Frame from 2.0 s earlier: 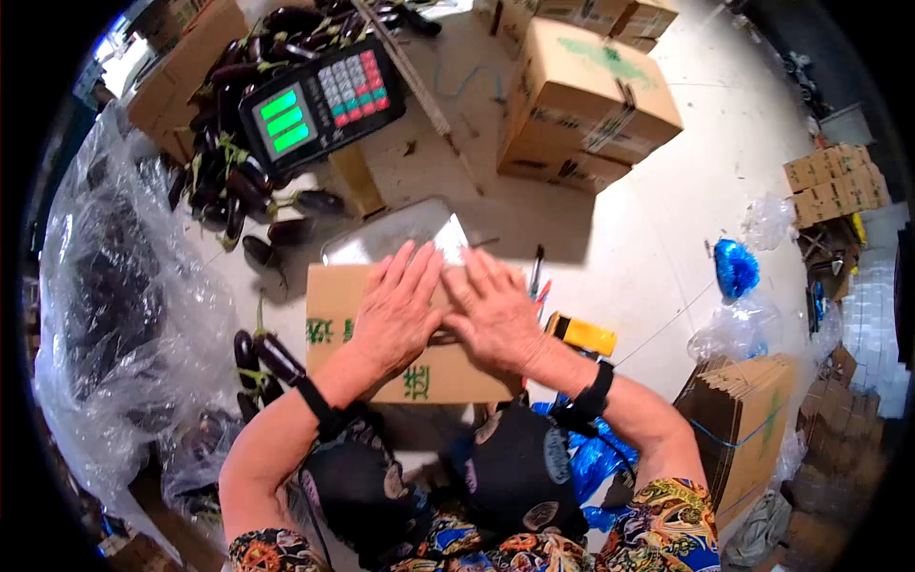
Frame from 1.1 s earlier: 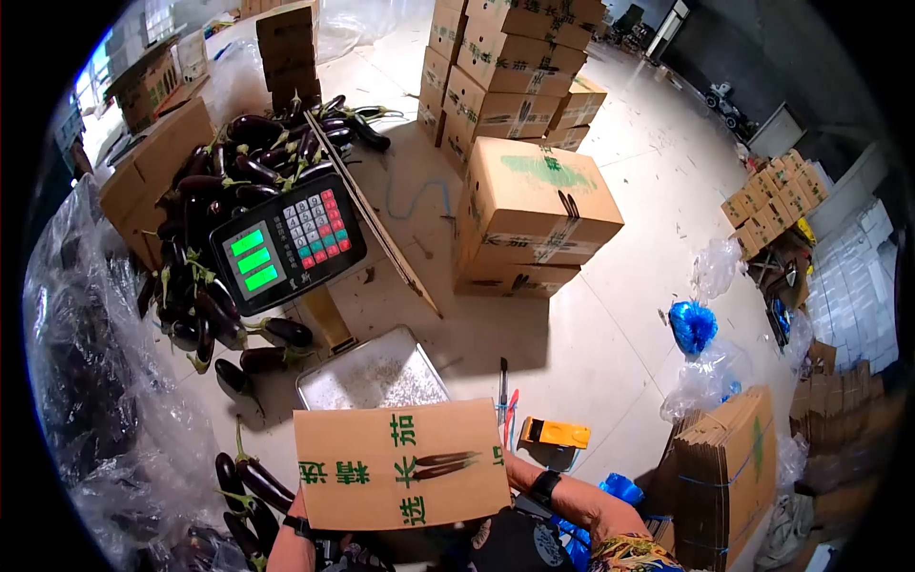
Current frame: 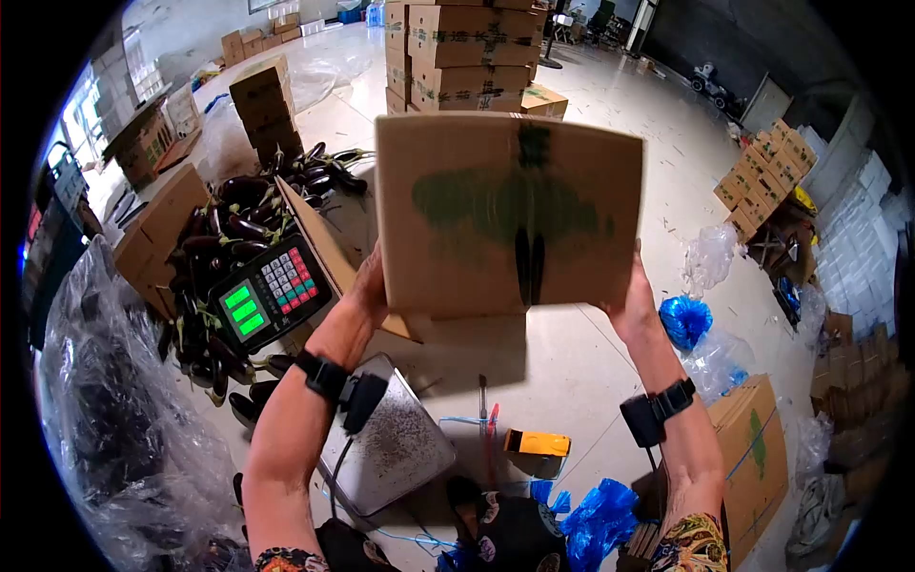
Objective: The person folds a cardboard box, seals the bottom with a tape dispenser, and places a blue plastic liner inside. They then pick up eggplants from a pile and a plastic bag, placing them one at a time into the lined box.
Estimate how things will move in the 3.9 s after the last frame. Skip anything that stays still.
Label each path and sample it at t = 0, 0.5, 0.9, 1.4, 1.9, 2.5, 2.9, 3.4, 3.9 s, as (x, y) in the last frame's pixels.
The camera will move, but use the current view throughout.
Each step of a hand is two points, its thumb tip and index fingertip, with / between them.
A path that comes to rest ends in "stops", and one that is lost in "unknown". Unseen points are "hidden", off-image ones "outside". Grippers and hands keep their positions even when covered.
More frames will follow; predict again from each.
sealed cardboard box with green print: (509, 217) (498, 167) stops
left hand: (397, 226)/(424, 231) (424, 254)/(425, 257) (392, 378)/(397, 378) (426, 521)/(441, 507) (403, 518)/(417, 497) (379, 506)/(384, 482) (398, 523)/(397, 495) (331, 566)/(329, 531) outside
right hand: (635, 243)/(595, 240) (519, 281)/(518, 277) (520, 443)/(516, 430) (491, 517)/(486, 493) (489, 514)/(490, 497) unknown

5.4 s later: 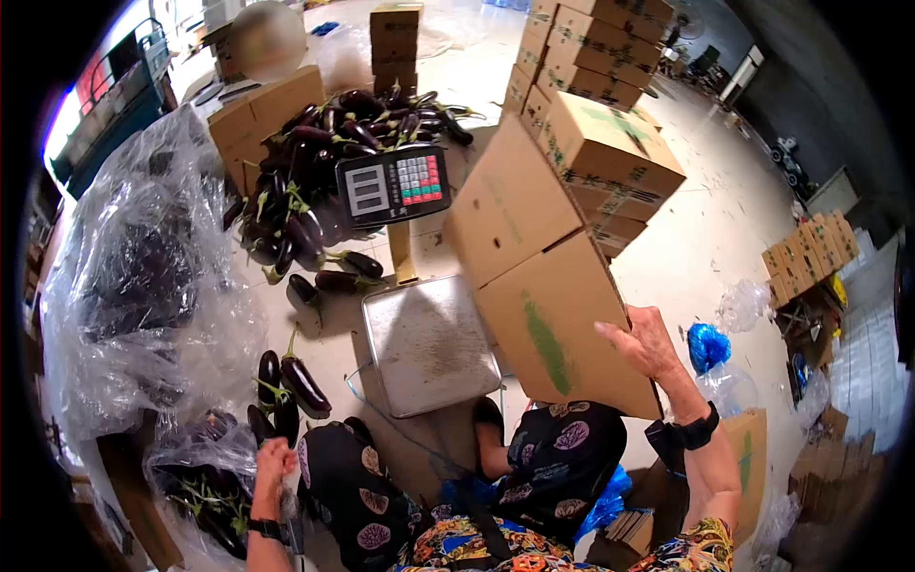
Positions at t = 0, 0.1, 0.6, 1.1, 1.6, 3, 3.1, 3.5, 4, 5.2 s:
folding cardboard box: (543, 279) (534, 292) (435, 374) (430, 354) (392, 365) (390, 361) (393, 364) (410, 356) (440, 357) (434, 356)
yellow tape dispenser: (553, 394) (553, 394) (553, 394) (553, 394) (553, 394) (553, 394) (553, 394) (553, 394) (553, 394) (569, 290)
left hand: (284, 446)/(286, 441) (279, 415)/(282, 410) (380, 253)/(336, 228) (327, 283)/(327, 242) (338, 380)/(353, 341) (325, 301)/(337, 290) (328, 306)/(337, 297) (333, 301)/(336, 297) (364, 300)/(364, 293) (365, 301)/(365, 295)
right hand: (603, 328)/(603, 316) (618, 356)/(620, 342) (459, 395)/(480, 381) (500, 330)/(505, 329) (393, 330)/(371, 303) (428, 376)/(431, 327) (430, 371)/(432, 329) (454, 328)/(469, 287) (557, 324)/(558, 313) (564, 342)/(574, 289)

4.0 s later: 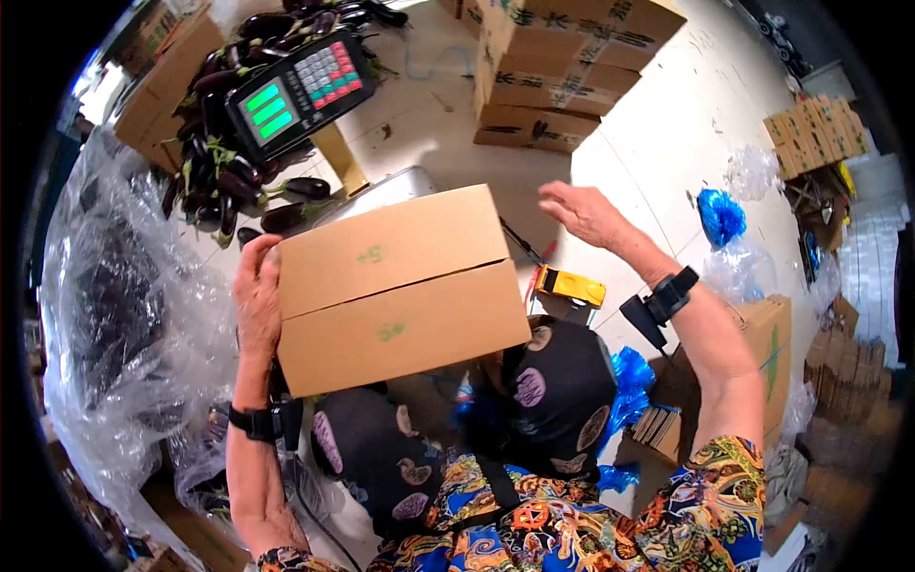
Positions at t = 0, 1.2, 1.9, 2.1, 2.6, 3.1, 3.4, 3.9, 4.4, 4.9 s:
folding cardboard box: (397, 286) (391, 286) (380, 308) (380, 308) (380, 308) (380, 308) (380, 308) (370, 304) (377, 307) (366, 306)
yellow tape dispenser: (569, 289) (555, 183) (361, 274) (335, 287) (333, 292) (328, 298) (322, 301) (323, 300) (328, 294) (324, 292)
left hand: (277, 253)/(277, 243) (278, 254)/(279, 245) (239, 288)/(267, 280) (272, 298)/(305, 295) (283, 292)/(303, 300) (206, 334)/(217, 337) (218, 329)/(230, 335) (312, 307)/(306, 306) (311, 301)/(310, 297) (293, 280)/(304, 274)
right hand: (544, 210)/(543, 195) (549, 276)/(556, 172) (396, 321)/(368, 243) (385, 324)/(359, 247) (377, 329)/(353, 250) (368, 335)/(340, 257) (359, 334)/(334, 260) (350, 329)/(331, 262) (350, 324)/(330, 260) (352, 320)/(330, 260)

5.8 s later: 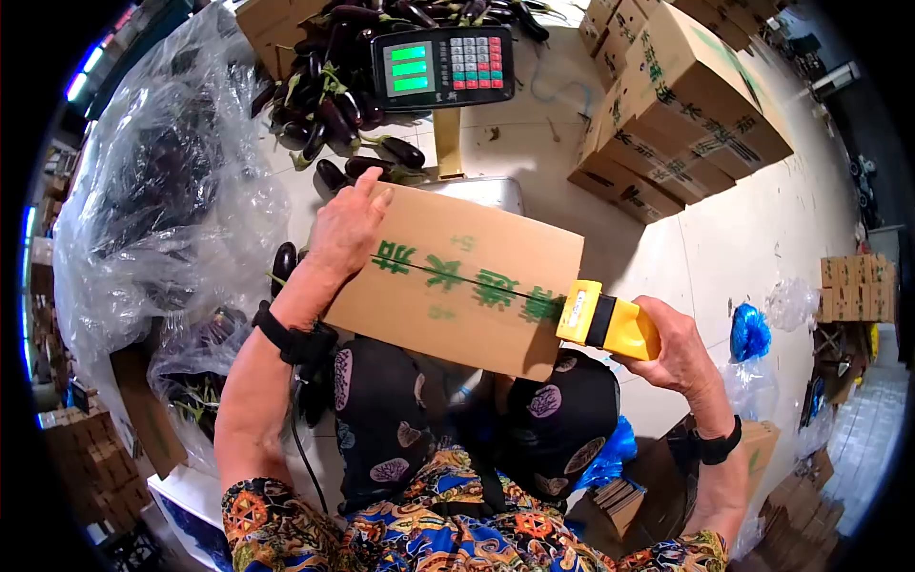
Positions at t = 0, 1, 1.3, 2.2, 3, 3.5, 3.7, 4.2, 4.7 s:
sealed cardboard box with green print: (705, 89) (705, 89) (705, 89) (705, 89) (705, 89) (718, 98) (727, 102) (728, 100) (672, 64)
folding cardboard box: (457, 280) (448, 286) (446, 284) (446, 274) (446, 312) stops
yellow tape dispenser: (608, 320) (594, 339) (552, 298) (606, 344) stops
sealed cardboard box with green print: (661, 150) (661, 150) (661, 150) (661, 150) (661, 150) (661, 150) (661, 150) (661, 150) (640, 167)
left hand: (385, 194)/(375, 169) (390, 189)/(385, 170) (391, 188)/(385, 168) (386, 185)/(380, 168) (665, 130)/(639, 77) (658, 103)/(660, 70) (666, 114)/(663, 75) (646, 94)/(645, 81) (608, 152)/(604, 143)
right hand: (619, 356)/(633, 308) (617, 355)/(626, 333) (573, 304)/(569, 298) (577, 262)/(570, 273) (733, 176)/(754, 177) (740, 167)/(738, 161) (739, 169)/(739, 162) (725, 170)/(740, 170) (697, 197)/(684, 189)

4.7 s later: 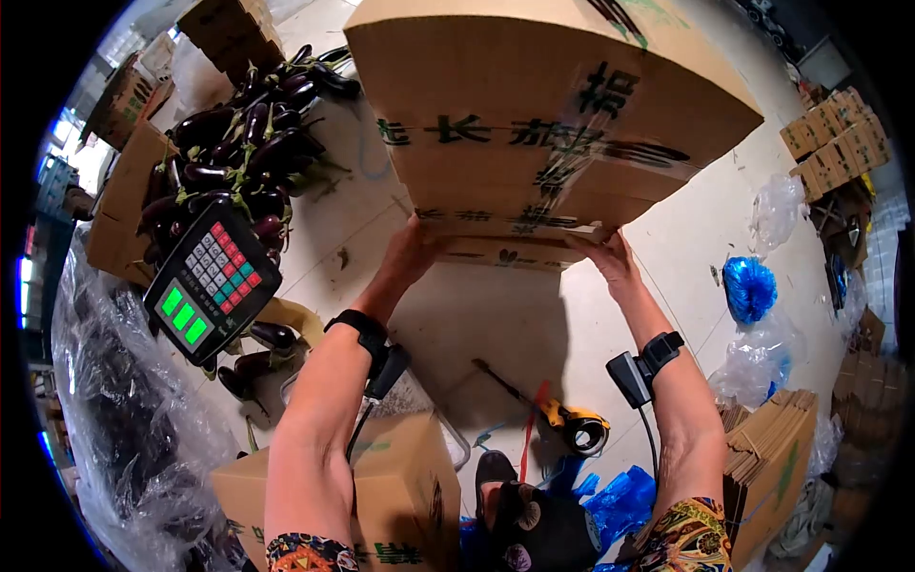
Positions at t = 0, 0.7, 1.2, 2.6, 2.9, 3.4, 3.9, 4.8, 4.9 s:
folding cardboard box: (375, 493) (375, 493) (375, 493) (335, 488) (346, 474) (327, 482) (323, 478) (355, 566) (351, 567)
sealed cardboard box with green print: (508, 226) (503, 230) (504, 235) (458, 203) stops
left hand: (452, 236)/(445, 220) (438, 236)/(434, 234) (441, 246)/(437, 242) (194, 490)/(184, 449) (222, 505)/(223, 473) (217, 509)/(228, 496) (221, 499)/(232, 490) outside/(244, 521) outside/(249, 522)
right hand: (609, 223)/(587, 213) (602, 227)/(588, 221) (607, 230)/(584, 222) (381, 521)/(393, 459) (365, 531)/(372, 470) (407, 464)/(431, 433) (314, 461)/(321, 465) outside outside/(389, 570)

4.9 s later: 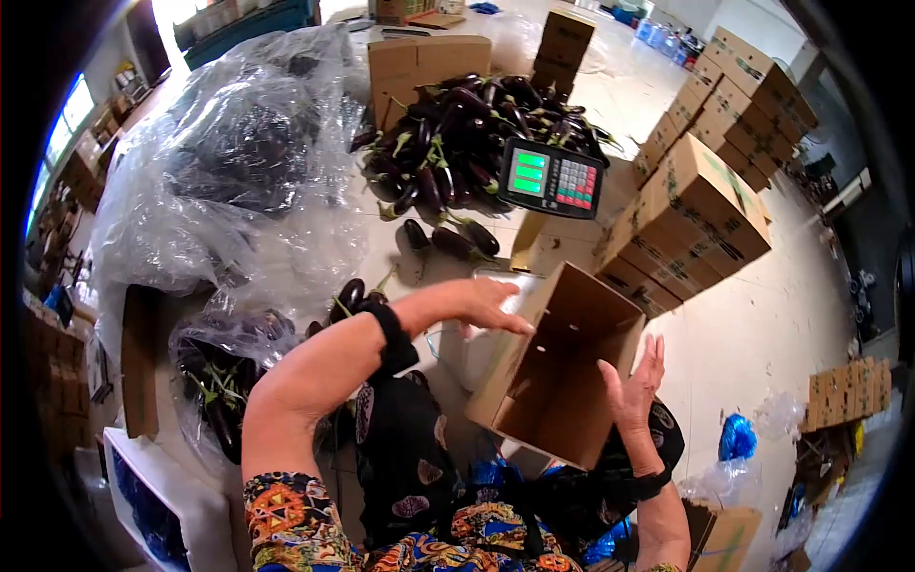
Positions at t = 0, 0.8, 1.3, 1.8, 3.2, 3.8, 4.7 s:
folding cardboard box: (555, 365) (537, 373) (528, 380) (549, 361) stops
blue plastic liner bag: hidden hidden hidden (620, 526) (626, 507) (772, 418) (688, 365)
left hand: (532, 334)/(509, 285) (489, 312)/(485, 313) (471, 334)/(469, 338) (422, 328)/(422, 327) (507, 297)/(504, 284) (702, 479)/(717, 439) (615, 385)/(615, 327)
right hand: (609, 362)/(644, 338) (621, 361)/(608, 368) (598, 384)/(599, 378) (651, 487)/(648, 492) (640, 499)/(636, 503) (780, 415)/(778, 404) (702, 345)/(698, 334)

